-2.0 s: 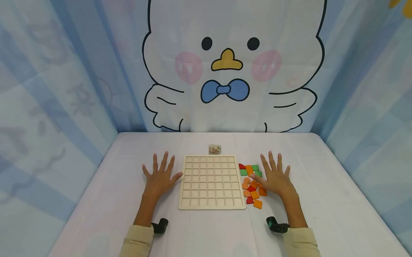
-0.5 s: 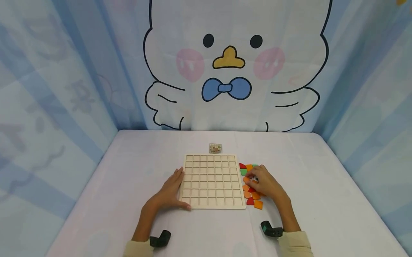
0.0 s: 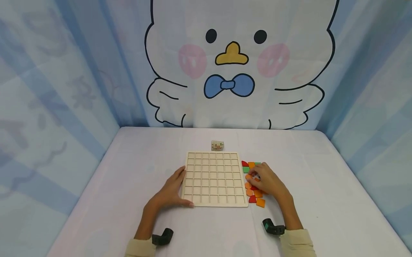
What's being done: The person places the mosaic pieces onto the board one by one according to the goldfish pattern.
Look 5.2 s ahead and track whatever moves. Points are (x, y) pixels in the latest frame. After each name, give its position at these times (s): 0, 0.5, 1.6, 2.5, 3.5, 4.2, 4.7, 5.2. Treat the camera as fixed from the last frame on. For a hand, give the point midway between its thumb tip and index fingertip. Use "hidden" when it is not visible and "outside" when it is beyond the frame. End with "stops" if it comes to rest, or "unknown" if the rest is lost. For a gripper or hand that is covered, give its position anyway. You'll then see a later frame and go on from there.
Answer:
orange round mosaic piece: (248, 177) (249, 177) (224, 172) (197, 169) (189, 167) stops
right hand: (248, 177) (250, 177) (224, 172) (197, 168) (191, 166) (191, 166) (196, 163) (210, 160)

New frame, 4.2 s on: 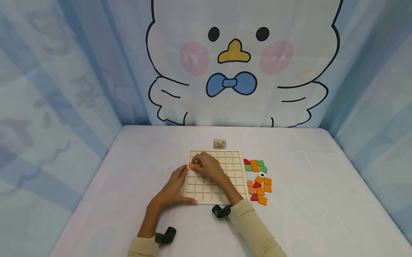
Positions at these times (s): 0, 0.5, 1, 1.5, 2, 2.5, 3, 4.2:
right hand: (194, 164) (198, 162) (212, 159) (240, 159) (253, 173) (251, 181) stops

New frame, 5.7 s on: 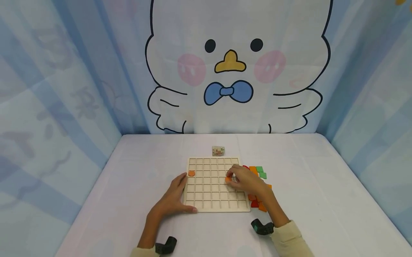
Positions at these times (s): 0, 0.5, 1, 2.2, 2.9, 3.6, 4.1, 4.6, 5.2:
orange round mosaic piece: (229, 180) (212, 181) (201, 185) (191, 188) stops
right hand: (228, 180) (212, 181) (200, 184) (191, 187) (192, 186) (204, 181) (217, 179) (238, 183) (251, 194)

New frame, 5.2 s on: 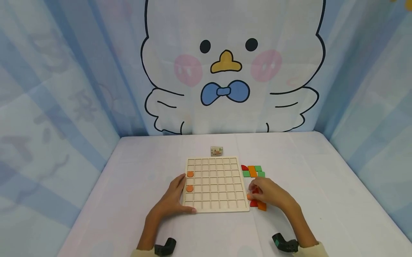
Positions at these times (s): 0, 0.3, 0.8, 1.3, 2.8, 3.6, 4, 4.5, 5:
orange round mosaic piece: (250, 196) (250, 196) (250, 195) (250, 193) (229, 192) (208, 195) (200, 196) stops
right hand: (250, 193) (251, 195) (250, 195) (250, 193) (228, 191) (207, 194) (200, 194) stops

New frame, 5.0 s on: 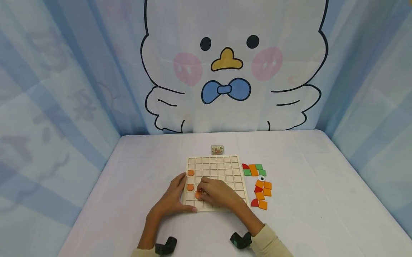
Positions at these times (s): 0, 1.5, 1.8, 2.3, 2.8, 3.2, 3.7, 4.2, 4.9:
red quarter-circle mosaic piece: (245, 166) (245, 166) (245, 166) (245, 166) (244, 164) (244, 162) (245, 162) (245, 162) (235, 163)
right hand: (199, 194) (230, 173) (239, 167) (246, 165) (244, 164) (244, 163) (247, 161) (247, 161) (238, 163)

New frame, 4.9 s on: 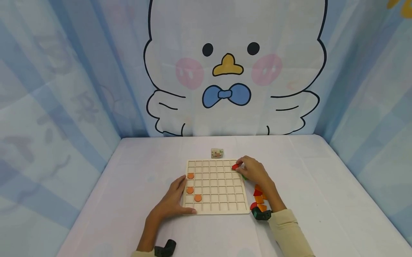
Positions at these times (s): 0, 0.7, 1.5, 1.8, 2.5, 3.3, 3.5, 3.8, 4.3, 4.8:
red quarter-circle mosaic piece: (235, 167) (221, 172) (207, 174) stops
right hand: (237, 166) (223, 171) (210, 173) (209, 175) (209, 175) (216, 173) (222, 172) (232, 169) (251, 168) (252, 169)

